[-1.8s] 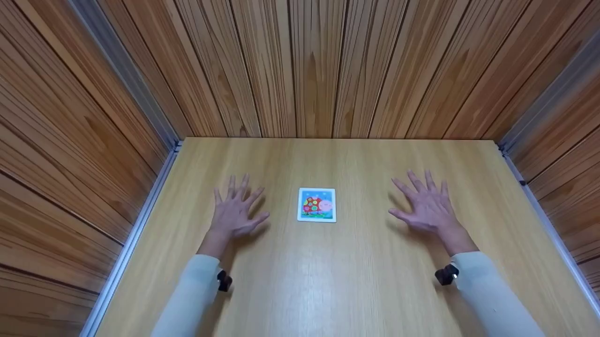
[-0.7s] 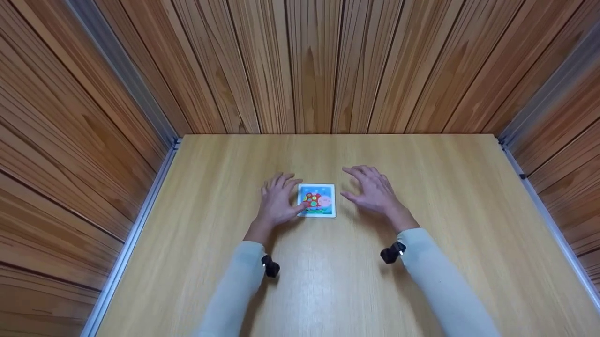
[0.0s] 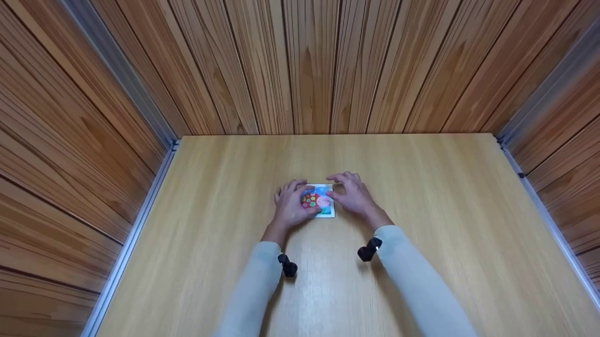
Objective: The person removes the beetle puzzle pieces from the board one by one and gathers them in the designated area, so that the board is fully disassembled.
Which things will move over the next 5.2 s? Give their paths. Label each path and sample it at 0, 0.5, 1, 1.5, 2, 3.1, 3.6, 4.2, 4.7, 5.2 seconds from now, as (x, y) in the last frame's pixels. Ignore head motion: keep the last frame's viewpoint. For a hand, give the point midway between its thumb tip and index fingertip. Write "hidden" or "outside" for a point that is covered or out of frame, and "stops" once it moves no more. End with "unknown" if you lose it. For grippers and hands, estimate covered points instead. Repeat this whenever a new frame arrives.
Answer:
right hand: (331, 186) (328, 191) (329, 194) (331, 199) stops

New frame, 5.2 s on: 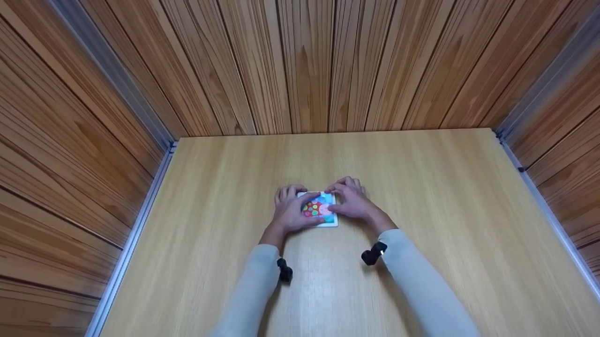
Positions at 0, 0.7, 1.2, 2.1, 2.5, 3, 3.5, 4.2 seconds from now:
blue puzzle piece: (328, 198) (326, 197) (326, 197) (333, 190) (343, 185) (363, 180) (382, 179) (393, 179)
right hand: (330, 201) (330, 198) (332, 199) (338, 191) (348, 185) (369, 181) (387, 180) (398, 179)

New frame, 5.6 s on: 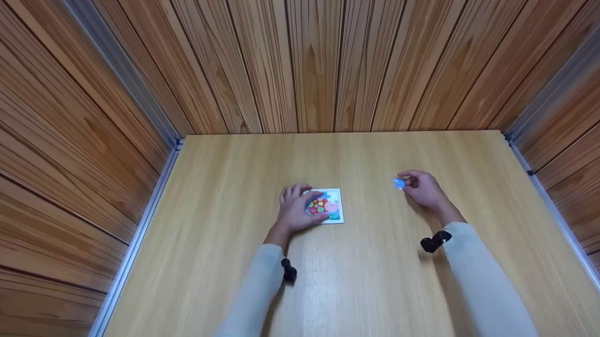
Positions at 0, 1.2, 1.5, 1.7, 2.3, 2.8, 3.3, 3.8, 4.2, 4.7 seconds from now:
right hand: (404, 182) (373, 187) (360, 192) (352, 195) (339, 204) stops

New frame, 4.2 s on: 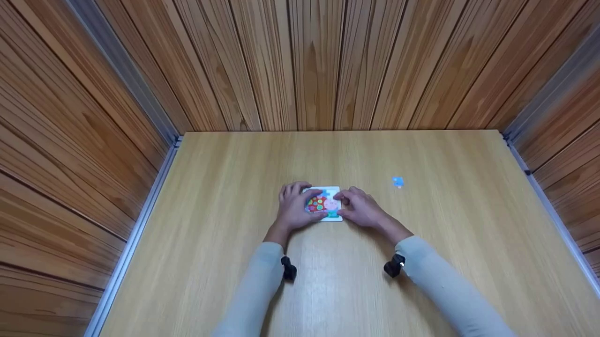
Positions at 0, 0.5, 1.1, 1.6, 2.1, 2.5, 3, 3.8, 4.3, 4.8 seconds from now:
pink puzzle piece: (331, 204) (331, 204) (331, 203) (331, 203) (331, 202) (331, 202) (332, 198) (351, 185) (370, 177) (393, 176)
right hand: (340, 206) (340, 206) (340, 205) (340, 204) (338, 203) (338, 202) (340, 199) (357, 185) (378, 178) (400, 177)

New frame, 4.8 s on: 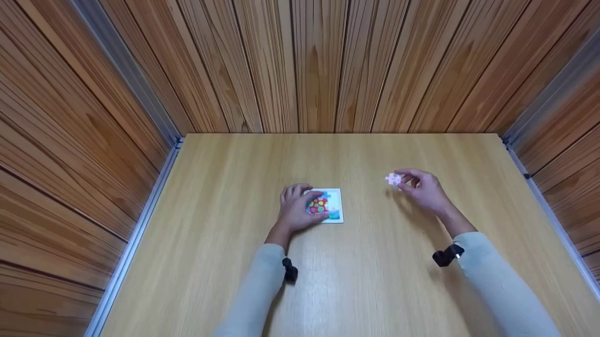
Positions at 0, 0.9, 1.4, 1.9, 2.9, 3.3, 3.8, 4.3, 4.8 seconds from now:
pink puzzle piece: (394, 179) (401, 195) stops
right hand: (401, 180) (408, 196) (408, 199) (408, 198) (377, 199) (358, 200) (342, 205) (340, 208) (341, 209)

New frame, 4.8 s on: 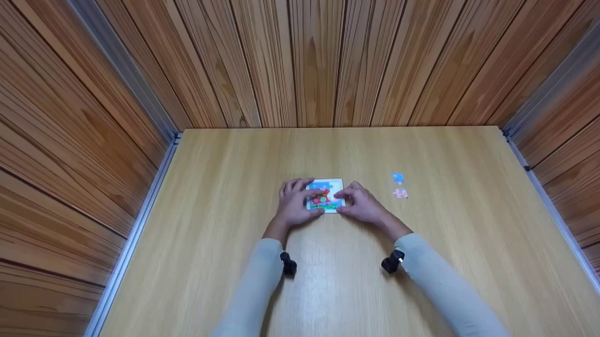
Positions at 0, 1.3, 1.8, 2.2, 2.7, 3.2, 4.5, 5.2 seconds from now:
blue-green puzzle piece: (336, 204) (336, 204) (337, 203) (338, 202) (346, 200) (363, 198) (405, 205) (406, 209)
right hand: (340, 204) (340, 202) (341, 203) (341, 202) (351, 200) (369, 197) (411, 206) (410, 209)

